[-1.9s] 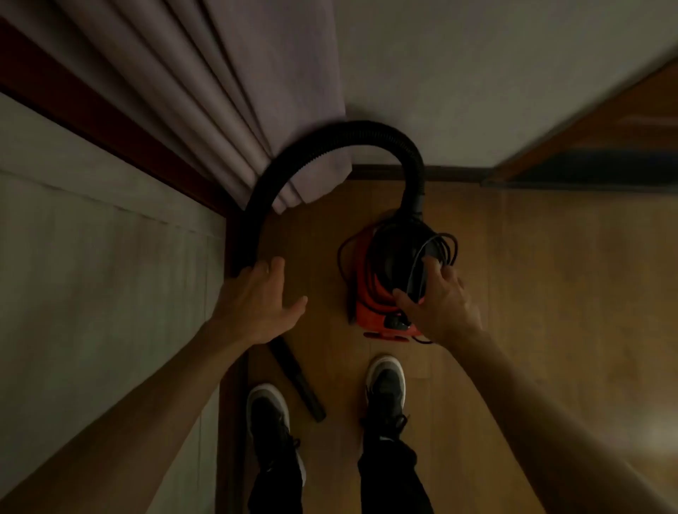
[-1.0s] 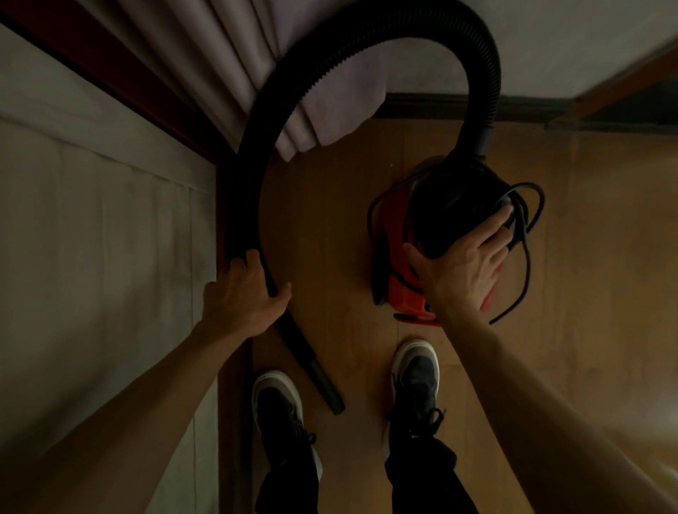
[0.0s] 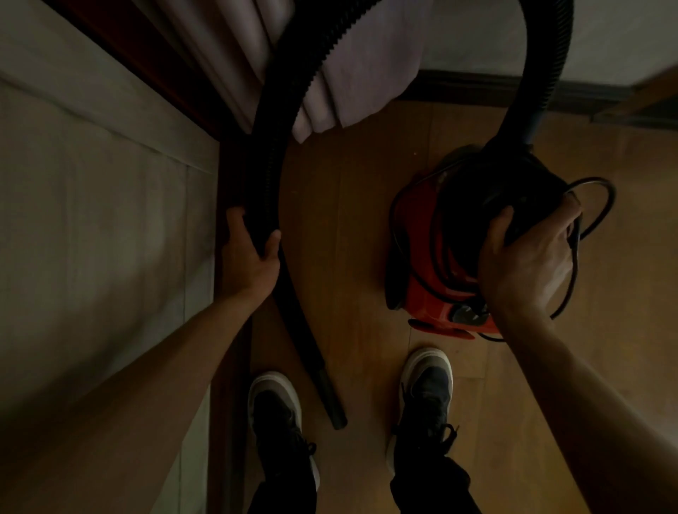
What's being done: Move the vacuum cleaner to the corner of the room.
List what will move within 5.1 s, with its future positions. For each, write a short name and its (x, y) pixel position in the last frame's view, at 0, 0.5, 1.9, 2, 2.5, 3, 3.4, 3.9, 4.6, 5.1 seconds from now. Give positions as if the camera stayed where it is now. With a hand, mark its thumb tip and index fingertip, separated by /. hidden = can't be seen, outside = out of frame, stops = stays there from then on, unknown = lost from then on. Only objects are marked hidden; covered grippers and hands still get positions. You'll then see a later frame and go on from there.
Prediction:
left hand: (277, 230)/(248, 207) (304, 231)/(278, 201) unknown

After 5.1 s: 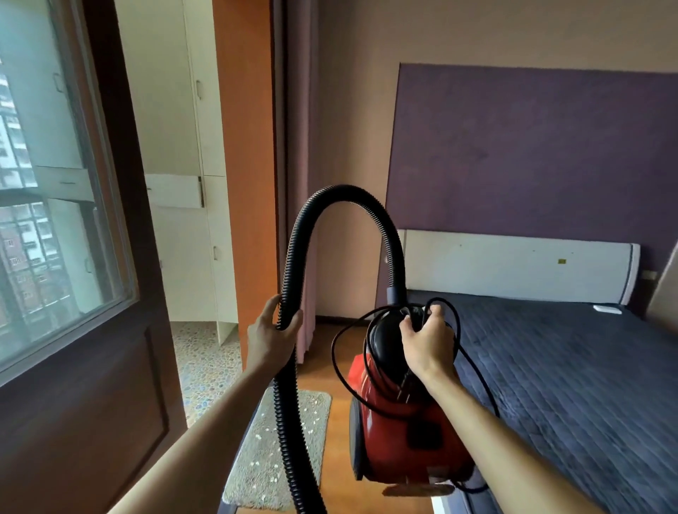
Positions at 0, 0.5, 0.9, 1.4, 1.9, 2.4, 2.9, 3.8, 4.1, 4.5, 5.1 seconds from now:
red canister vacuum cleaner: (405, 401) (411, 345) (414, 306) (409, 289) (392, 270) (388, 256) (392, 244) (383, 231) (375, 226) (365, 224) (348, 225)
black ribbed vacuum hose: (293, 270) (324, 246) (342, 228) (345, 222) (345, 217) (347, 210) (353, 207) (348, 202) (341, 199) (329, 200) (317, 200)
black power plug with cord: (405, 388) (411, 335) (414, 299) (408, 283) (392, 266) (389, 252) (392, 241) (383, 229) (376, 225) (365, 223) (349, 224)
left hand: (301, 309)/(289, 294) (328, 276)/(320, 265) (346, 252)/(336, 241) (349, 242)/(342, 233) (346, 232)/(338, 225) (348, 224)/(342, 219) (356, 218)/(348, 215) (351, 212)/(345, 209) (345, 209)/(339, 206) (333, 208)/(327, 205) (322, 210)/(318, 206)
right hand: (410, 315)/(424, 315) (415, 282)/(425, 282) (416, 257)/(425, 257) (410, 249)/(417, 249) (394, 240)/(400, 241) (390, 229)/(396, 230) (391, 222)/(395, 222) (381, 213)/(384, 213) (373, 210)/(376, 210) (360, 209)/(362, 209) (341, 211)/(342, 211)

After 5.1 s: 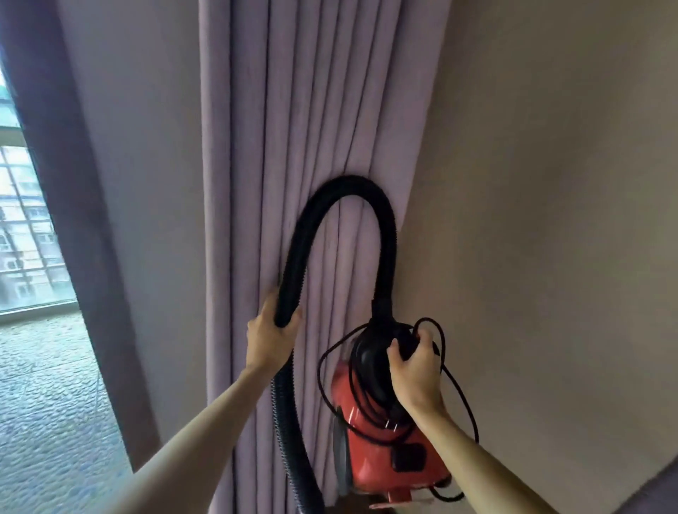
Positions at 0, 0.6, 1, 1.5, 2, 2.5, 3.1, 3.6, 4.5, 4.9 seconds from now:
red canister vacuum cleaner: (387, 413) (335, 443) (288, 506) outside outside outside outside outside outside outside
black ribbed vacuum hose: (295, 265) (206, 332) (112, 429) (139, 503) outside outside outside outside outside outside
black power plug with cord: (393, 413) (339, 445) (297, 513) outside outside outside outside outside outside outside
left hand: (297, 309)/(288, 288) (218, 370)/(205, 348) (158, 443)/(145, 424) outside/(135, 507) outside outside outside outside outside outside
right hand: (395, 339)/(406, 336) (331, 365)/(342, 357) (288, 421)/(304, 405) (274, 495)/(289, 477) outside outside outside outside outside outside

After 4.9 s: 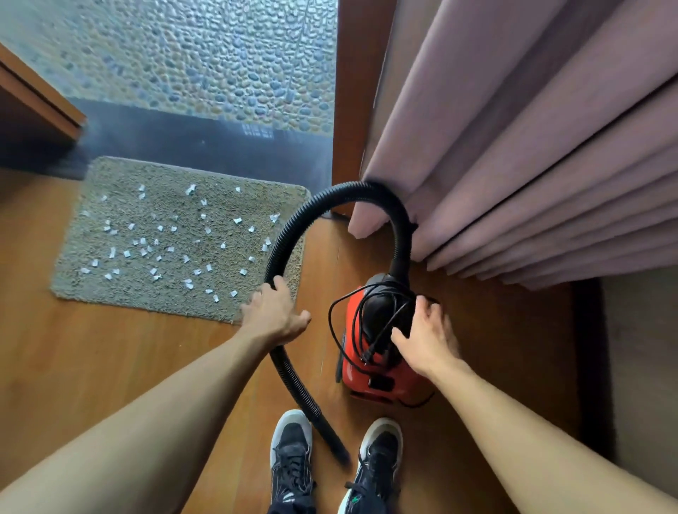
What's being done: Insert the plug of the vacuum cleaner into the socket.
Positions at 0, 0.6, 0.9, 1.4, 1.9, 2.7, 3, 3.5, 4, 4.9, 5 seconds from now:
left hand: (305, 310)/(279, 292) outside unknown
right hand: (394, 324)/(422, 295) (596, 59)/outside unknown

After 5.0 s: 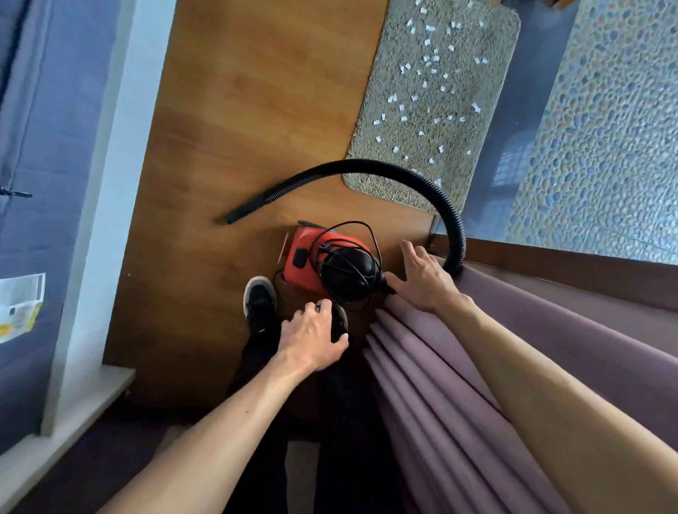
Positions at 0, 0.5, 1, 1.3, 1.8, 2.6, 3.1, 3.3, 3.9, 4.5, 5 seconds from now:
black power plug with cord: (328, 250) (328, 250) (328, 250) (328, 250) (328, 251) (314, 211) (245, 124) outside hidden hidden hidden
left hand: (348, 332)/(326, 304) (373, 316)/(353, 307) (372, 303)/(355, 291) (372, 301)/(364, 289) (375, 304)/(366, 300) (332, 287)/(329, 288) (281, 254)/(280, 255) (248, 212)/(248, 214) unknown
right hand: (384, 274)/(401, 247) (362, 275)/(369, 253) (343, 261)/(349, 242) (336, 258)/(345, 254) (331, 251)/(338, 252) (315, 211)/(319, 218) (252, 131)/(259, 148) outside/(189, 29) unknown

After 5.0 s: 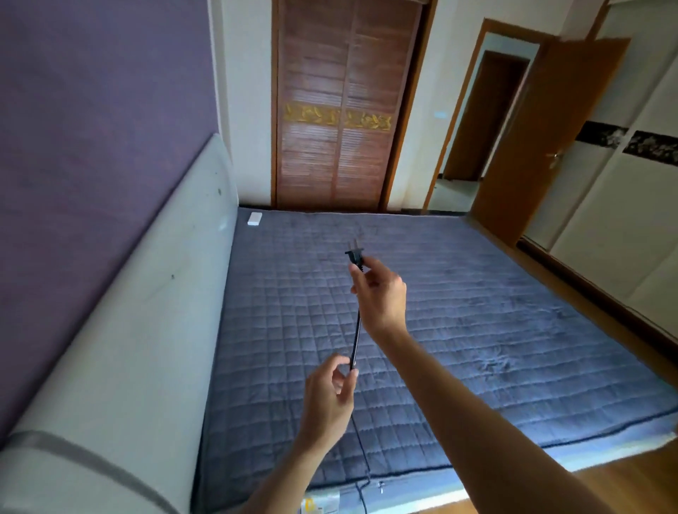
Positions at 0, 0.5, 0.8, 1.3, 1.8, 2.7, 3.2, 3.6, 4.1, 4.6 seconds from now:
black power plug with cord: (356, 256) (269, 311) (225, 371) (153, 487) outside outside stops
left hand: (354, 369)/(354, 371) (294, 411)/(290, 415) (269, 459)/(266, 471) outside outside outside outside outside stops
right hand: (353, 265)/(353, 261) (268, 321)/(267, 318) (228, 379)/(223, 378) (156, 496)/(150, 489) outside outside outside outside outside outside

